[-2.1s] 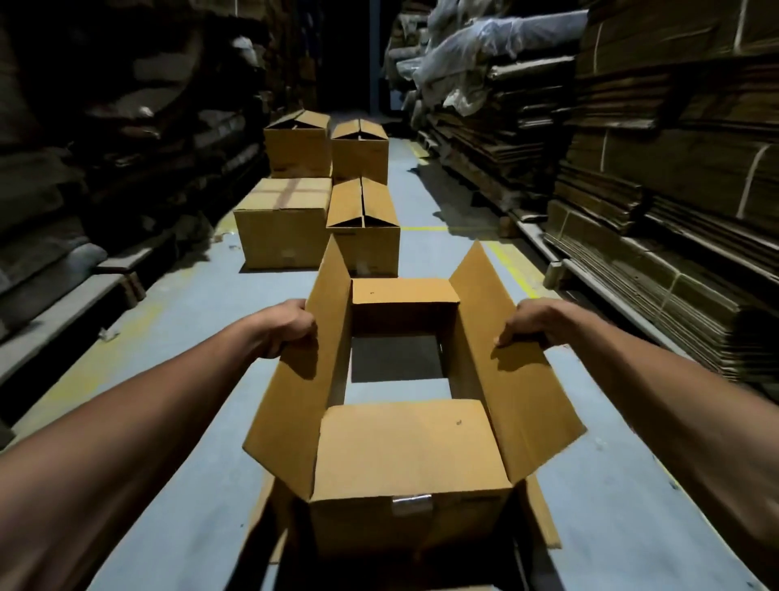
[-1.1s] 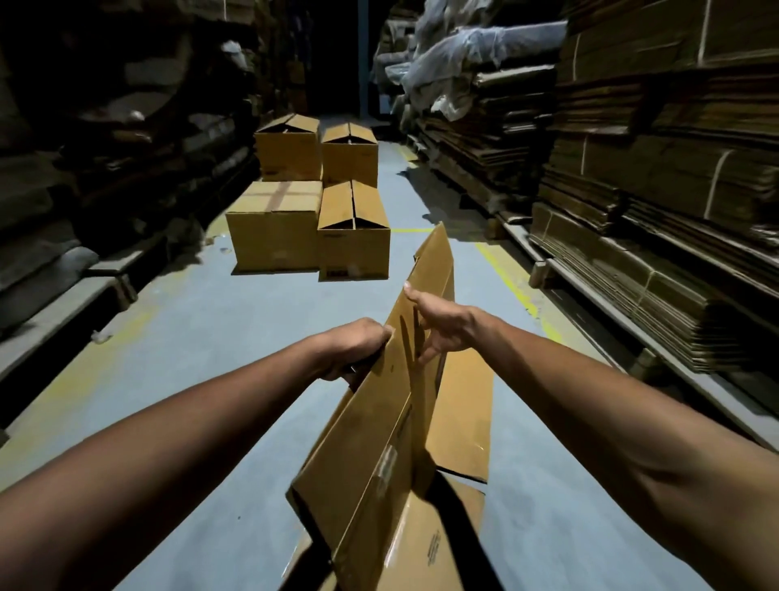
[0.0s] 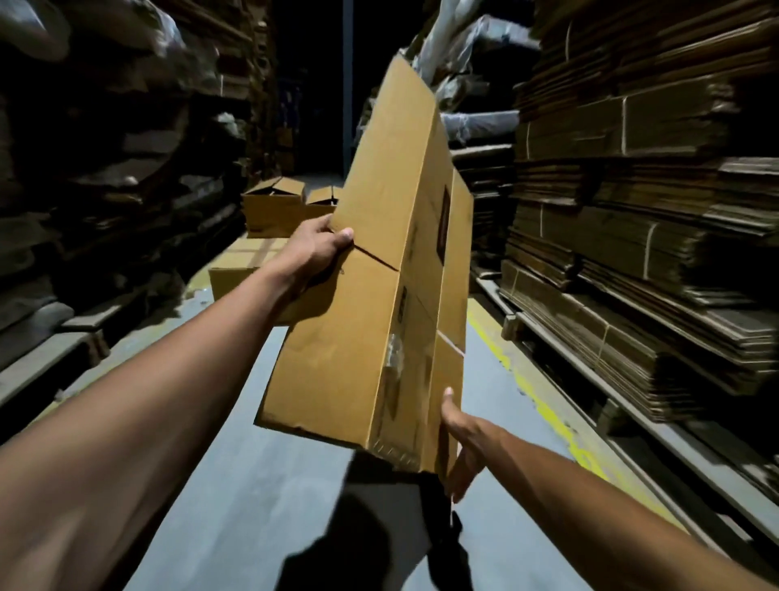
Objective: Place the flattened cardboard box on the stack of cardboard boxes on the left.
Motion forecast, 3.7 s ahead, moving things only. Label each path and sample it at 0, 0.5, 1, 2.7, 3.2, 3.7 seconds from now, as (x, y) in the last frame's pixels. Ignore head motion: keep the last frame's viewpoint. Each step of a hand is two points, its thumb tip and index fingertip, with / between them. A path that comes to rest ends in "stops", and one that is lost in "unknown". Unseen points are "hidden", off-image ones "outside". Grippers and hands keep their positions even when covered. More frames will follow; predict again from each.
brown cardboard box with dark printed label: (389, 286) (372, 246) (387, 281) hidden outside outside
left hand: (352, 229)/(357, 225) (307, 231)/(311, 225) (290, 272)/(292, 275) unknown
right hand: (448, 387)/(460, 447) (469, 354)/(484, 386) (480, 316)/(499, 322) unknown

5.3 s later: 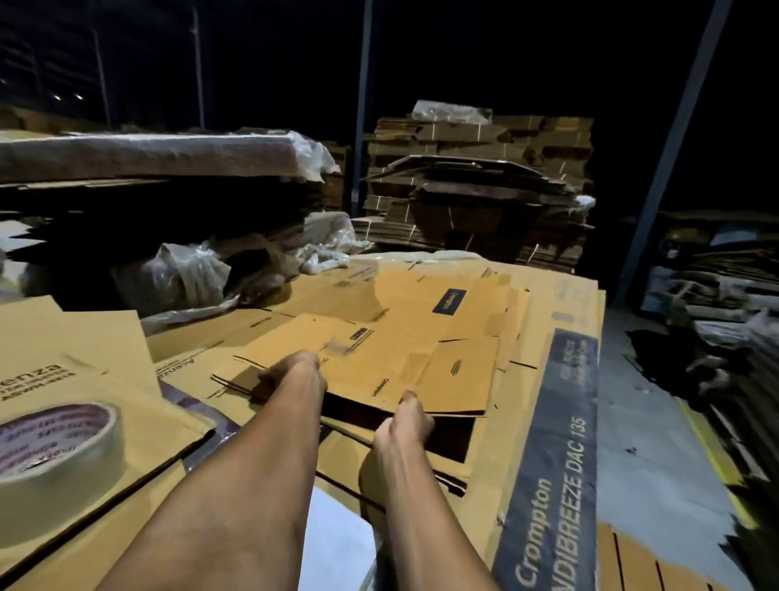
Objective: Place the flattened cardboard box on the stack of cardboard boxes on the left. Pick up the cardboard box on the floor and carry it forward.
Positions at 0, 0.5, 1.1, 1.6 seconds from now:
brown cardboard box with dark printed label: (389, 341) (409, 352) (399, 353) (446, 398)
right hand: (402, 393)/(402, 405) (444, 417)/(452, 429) (441, 446)/(450, 427) (756, 564)/(756, 546)

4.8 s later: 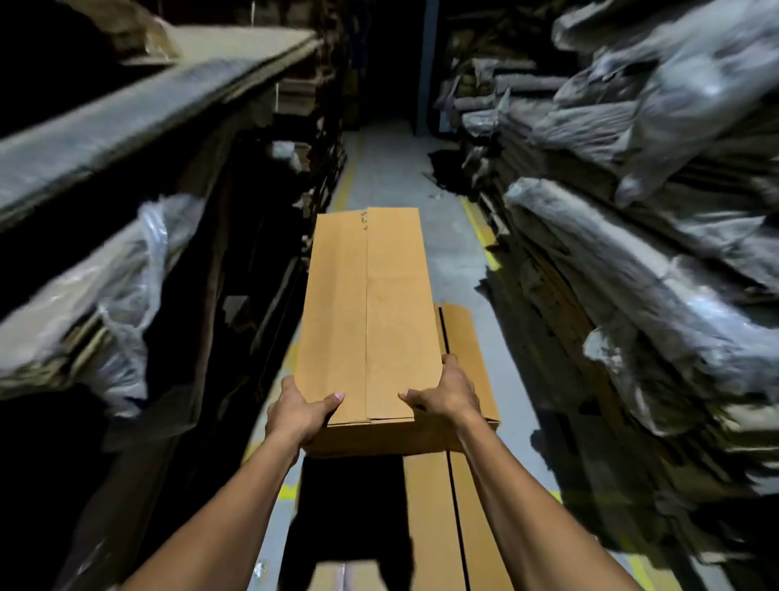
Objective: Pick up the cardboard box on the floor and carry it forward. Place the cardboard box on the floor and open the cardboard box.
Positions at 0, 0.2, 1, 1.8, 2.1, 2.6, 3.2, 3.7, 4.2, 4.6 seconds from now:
long brown cardboard box with taped bottom: (369, 327) (390, 385) hidden outside outside outside outside outside outside outside
left hand: (340, 391)/(300, 385) (346, 477)/(292, 461) unknown
right hand: (399, 393)/(438, 366) (435, 489)/(489, 441) unknown

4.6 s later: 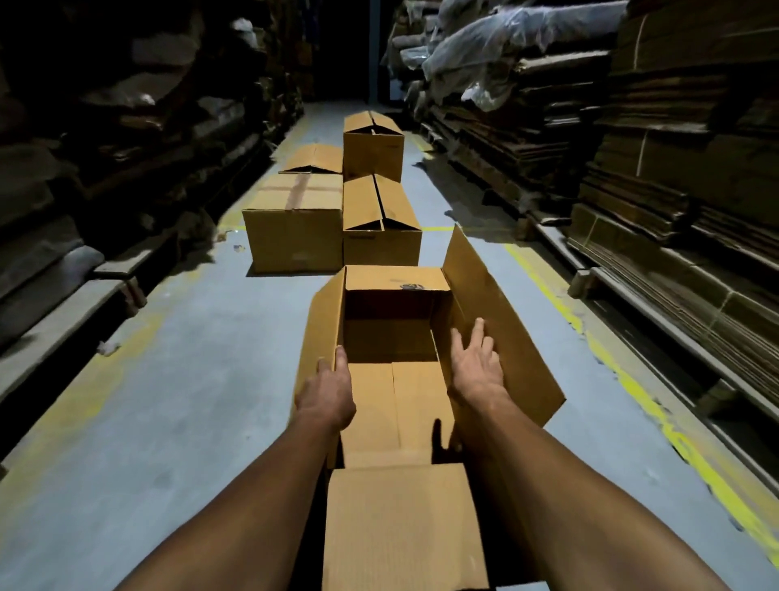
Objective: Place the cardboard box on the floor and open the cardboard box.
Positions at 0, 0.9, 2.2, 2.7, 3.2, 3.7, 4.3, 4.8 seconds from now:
long brown cardboard box with taped bottom: (396, 396) (410, 402) (400, 399) (400, 386) (400, 391) (401, 417) (436, 413) (381, 316)
left hand: (339, 402)/(339, 345) (359, 376)/(375, 326) (357, 306)/(365, 262) (347, 313)/(360, 269) (355, 337)/(342, 290) (337, 422)/(324, 422) (377, 387)/(365, 395) (285, 216)/(287, 261)
right hand: (465, 380)/(460, 327) (485, 377)/(479, 338) (478, 373)/(480, 332) (478, 373)/(481, 333) (479, 372)/(485, 331) (419, 414)/(435, 391) (350, 445)/(359, 444) (430, 302)/(417, 306)

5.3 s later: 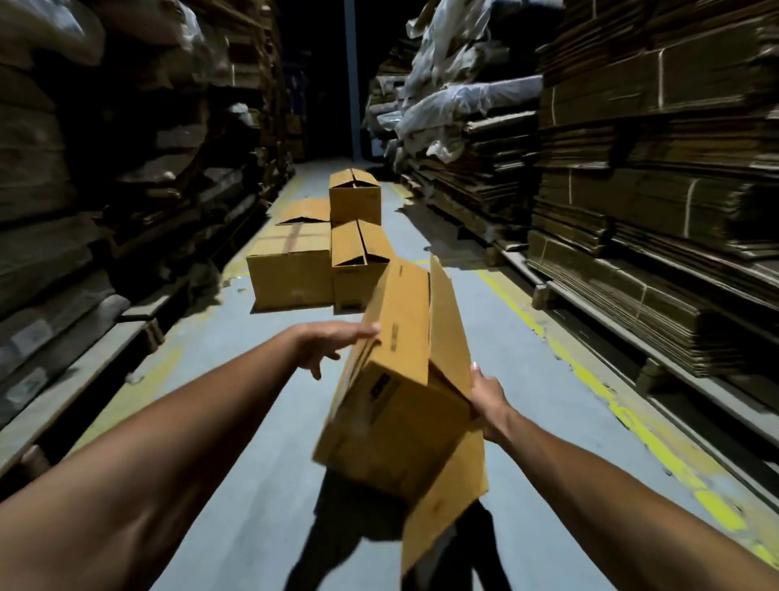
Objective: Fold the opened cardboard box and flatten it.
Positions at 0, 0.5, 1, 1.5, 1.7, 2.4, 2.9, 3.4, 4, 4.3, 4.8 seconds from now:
long brown cardboard box with taped bottom: (402, 390) (436, 393) (455, 393) (424, 416) (425, 416) (427, 413) stops
left hand: (385, 324)/(366, 335) (450, 353)/(428, 340) (417, 408)/(383, 404) (381, 420)/(361, 413) (414, 408)/(406, 367) (430, 437)/(429, 413) (436, 429)/(428, 426) (436, 416)/(426, 424) (443, 423)/(431, 428) (448, 457)/(439, 460) (453, 495)/(441, 445)
right hand: (476, 365)/(461, 387) (482, 314)/(504, 345) (492, 355)/(494, 379) (461, 393)/(480, 395) (439, 379)/(485, 367) (413, 394)/(453, 359) (410, 389)/(453, 358) (412, 389)/(454, 358) (419, 395)/(455, 357) stops

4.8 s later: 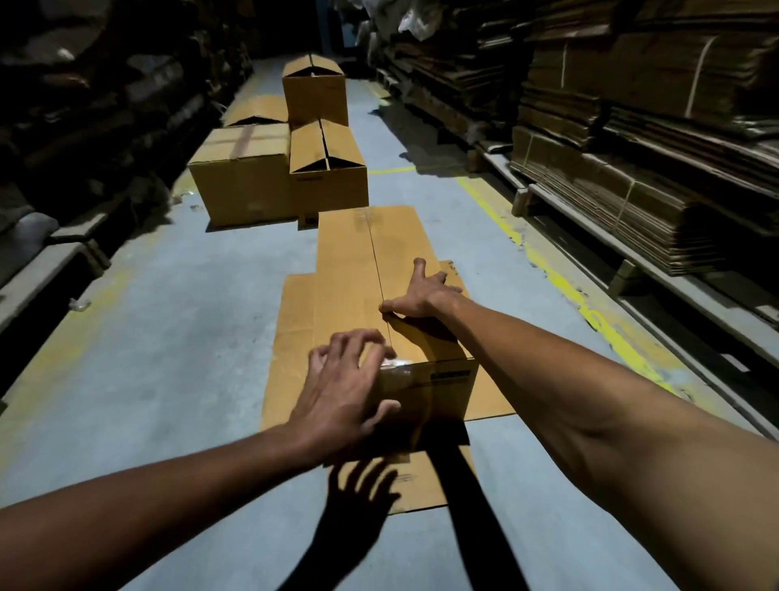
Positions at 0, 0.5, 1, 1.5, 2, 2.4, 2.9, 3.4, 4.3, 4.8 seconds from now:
long brown cardboard box with taped bottom: (387, 323) (390, 322) (389, 322) (388, 322) (388, 322) (378, 289) (387, 340) (390, 342) (391, 331) (391, 330)
left hand: (402, 399)/(391, 351) (377, 384)/(387, 346) (397, 357)/(387, 347) (397, 393)/(392, 377) (377, 439)/(391, 381) (366, 309)/(366, 287) (384, 310)/(336, 283) (388, 323)/(339, 285) (378, 250)/(359, 229) (382, 254)/(370, 233)
right hand: (380, 307)/(420, 264) (380, 307)/(417, 264) (380, 307)/(417, 265) (381, 306)/(418, 264) (384, 307)/(420, 266) (369, 280)/(406, 240) (391, 311)/(410, 309) (373, 295)/(413, 265) (363, 255)/(400, 242) (366, 252)/(399, 237)

